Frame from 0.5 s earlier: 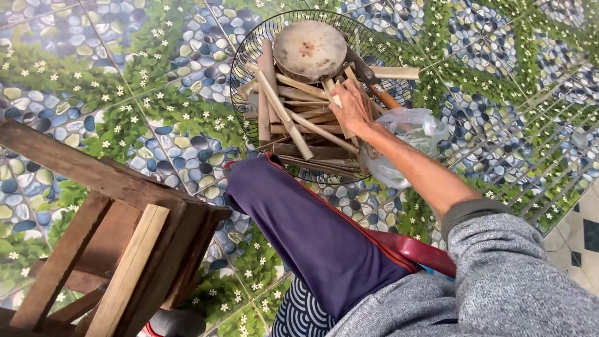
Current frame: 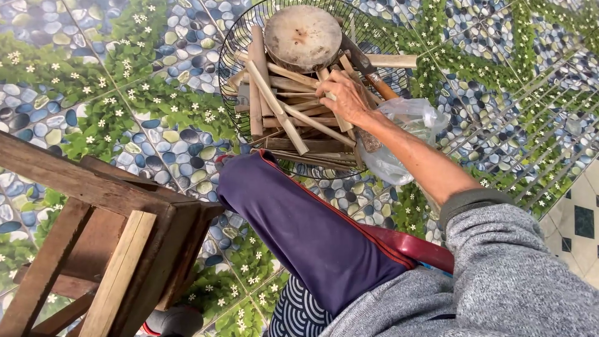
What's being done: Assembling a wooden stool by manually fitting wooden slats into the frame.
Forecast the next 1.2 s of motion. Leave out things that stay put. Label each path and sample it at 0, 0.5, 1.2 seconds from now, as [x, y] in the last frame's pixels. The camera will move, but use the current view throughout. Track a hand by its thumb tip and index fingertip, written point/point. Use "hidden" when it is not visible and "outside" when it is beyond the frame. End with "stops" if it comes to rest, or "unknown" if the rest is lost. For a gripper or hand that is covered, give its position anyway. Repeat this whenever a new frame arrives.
brown wooden stool: hidden [95, 246] [61, 295]
right hand: [324, 100]/[321, 97] [330, 116]/[334, 89] [327, 140]/[318, 122]

